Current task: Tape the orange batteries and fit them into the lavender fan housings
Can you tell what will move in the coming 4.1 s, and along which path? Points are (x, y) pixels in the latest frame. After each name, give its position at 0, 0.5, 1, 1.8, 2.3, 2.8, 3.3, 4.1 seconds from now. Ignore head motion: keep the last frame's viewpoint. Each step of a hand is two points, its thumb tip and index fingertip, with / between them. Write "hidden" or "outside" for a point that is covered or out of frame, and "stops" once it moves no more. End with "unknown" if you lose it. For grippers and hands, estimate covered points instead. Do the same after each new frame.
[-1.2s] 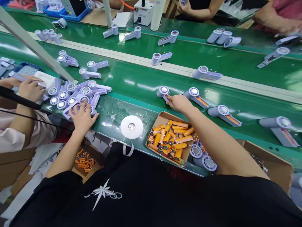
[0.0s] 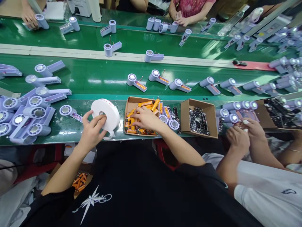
white tape roll: (105, 115) (112, 122) (114, 121) (102, 113) stops
lavender fan housing: (70, 112) (70, 112) (70, 112) (70, 112) (70, 112) (89, 92) (119, 82) (121, 80)
orange battery: (135, 116) (146, 116) (137, 118) (131, 118) (136, 137) (157, 127) (151, 50) (121, 75)
left hand: (103, 127)/(108, 119) (108, 131)/(115, 125) (110, 130)/(121, 123) (123, 123)/(130, 120) (104, 125)/(104, 119) (83, 97)/(94, 97) (115, 87)/(115, 86) (125, 81)/(126, 82)
right hand: (133, 123)/(131, 119) (142, 114)/(143, 107) (129, 124)/(129, 115) (127, 123)/(124, 117) (132, 143)/(130, 133) (148, 134)/(145, 122) (135, 82)/(134, 73) (129, 89)/(127, 84)

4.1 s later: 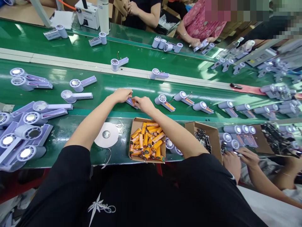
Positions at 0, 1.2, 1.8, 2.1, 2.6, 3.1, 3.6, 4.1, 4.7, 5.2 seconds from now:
white tape roll: (106, 134) (106, 134) (108, 139) (110, 144) (96, 136) (109, 139) (125, 150) (130, 156) (130, 152) (96, 136)
lavender fan housing: (164, 102) (172, 103) (202, 109) stops
lavender fan housing: (129, 100) (168, 108) stops
lavender fan housing: (75, 96) (75, 96) (75, 96) (75, 96) (75, 96) (75, 96) (75, 96) (75, 96) (75, 96) (115, 100)
orange battery: (169, 106) (176, 106) (207, 113) stops
orange battery: (134, 102) (174, 112) stops
orange battery: hidden hidden hidden hidden hidden (138, 134) (153, 145) (163, 165) (158, 148) (171, 124)
left hand: (130, 97)/(130, 97) (130, 112)/(128, 108) (102, 151)/(109, 145) (98, 151)/(111, 151) (99, 146)/(100, 138) (104, 148)/(111, 143) (113, 157)/(126, 153) (116, 160)/(132, 160) (119, 160)/(135, 159) (113, 111)/(112, 102)
right hand: (133, 105)/(132, 100) (176, 104)/(181, 109) (118, 186)/(120, 190) (132, 176)/(134, 162) (140, 196)/(137, 197) (138, 138)/(139, 130) (154, 152)/(156, 141) (150, 152)/(163, 158) (156, 152)/(152, 143) (172, 127)/(174, 118)

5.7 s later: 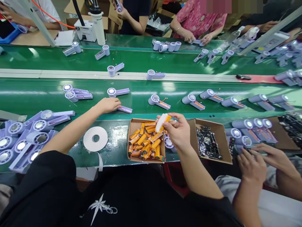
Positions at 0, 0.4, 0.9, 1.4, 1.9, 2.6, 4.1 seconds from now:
white tape roll: (95, 139) (95, 139) (95, 139) (95, 139) (95, 139) (95, 139) (111, 142)
lavender fan housing: (120, 108) (123, 108) (125, 108) (130, 108) (130, 109) (133, 108) (178, 102)
orange battery: (164, 122) (139, 107) (135, 105) (140, 102) (136, 109) hidden (183, 105)
left hand: (119, 107)/(119, 107) (119, 107)/(122, 109) (123, 108)/(123, 109) (128, 109)/(129, 108) (134, 103)/(134, 104) (138, 101)/(138, 99) (106, 152)/(112, 147)
right hand: (162, 122)/(167, 116) (136, 108)/(137, 100) (132, 106)/(132, 98) (137, 104)/(138, 97) (134, 110)/(134, 105) (136, 112)/(136, 109) unknown

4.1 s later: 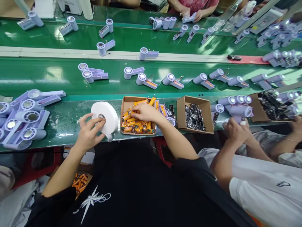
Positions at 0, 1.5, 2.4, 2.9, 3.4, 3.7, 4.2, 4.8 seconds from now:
white tape roll: (104, 117) (92, 121) (94, 120) (94, 120) (92, 122) (91, 122) (88, 116) (89, 122)
lavender fan housing: (133, 72) (133, 72) (134, 82) (134, 84) (146, 77) (148, 77) stops
orange battery: hidden (181, 104) (147, 78) (148, 80) (148, 81) (149, 83) stops
left hand: (100, 129)/(105, 123) (96, 124)/(99, 116) (130, 85)/(130, 86) (136, 82)/(134, 83) (95, 122)/(95, 118) (90, 134)/(94, 125) (95, 129)/(99, 122) (88, 130)/(96, 129)

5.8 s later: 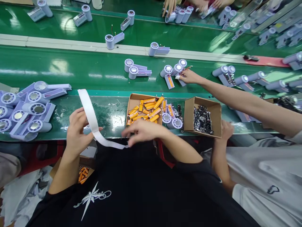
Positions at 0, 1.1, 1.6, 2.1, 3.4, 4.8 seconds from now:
white tape roll: (88, 112) (114, 110) (114, 111) (92, 119) (99, 121) (99, 121)
lavender fan housing: (139, 73) (139, 73) (139, 73) (139, 73) (125, 77) (133, 79)
orange battery: hidden (144, 112) (134, 114) (199, 100) (131, 72) hidden
left hand: (99, 125)/(95, 116) (107, 120)/(121, 114) (111, 122)/(120, 116) (98, 124)/(97, 117) (127, 78)/(127, 80) (135, 75)/(136, 72)
right hand: (124, 136)/(123, 135) (131, 119)/(130, 110) (127, 118)/(129, 110) (197, 97)/(197, 91) (129, 78)/(129, 70) (135, 83)/(135, 82)

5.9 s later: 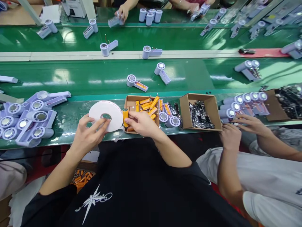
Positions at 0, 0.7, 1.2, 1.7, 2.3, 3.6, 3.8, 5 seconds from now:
white tape roll: (106, 116) (107, 111) (106, 114) (95, 105) (95, 105) (95, 105) (95, 105) (103, 113)
lavender fan housing: (162, 72) (162, 72) (162, 72) (162, 72) (140, 56) (122, 75) (125, 73) (125, 73)
orange battery: (126, 118) (132, 113) (136, 108) (214, 112) (209, 104) (125, 76) (129, 77) (129, 77)
left hand: (102, 131)/(112, 120) (108, 127)/(115, 119) (122, 125)/(112, 116) (136, 87)/(136, 88) (130, 66)/(130, 69) (122, 74)/(124, 70) (111, 95)/(112, 88) (101, 124)/(106, 117)
right hand: (123, 119)/(129, 122) (132, 118)/(130, 106) (128, 108)/(134, 97) (202, 116)/(212, 113) (195, 110)/(207, 105) (126, 79)/(124, 77) (141, 85)/(136, 83) (139, 111)/(135, 110)

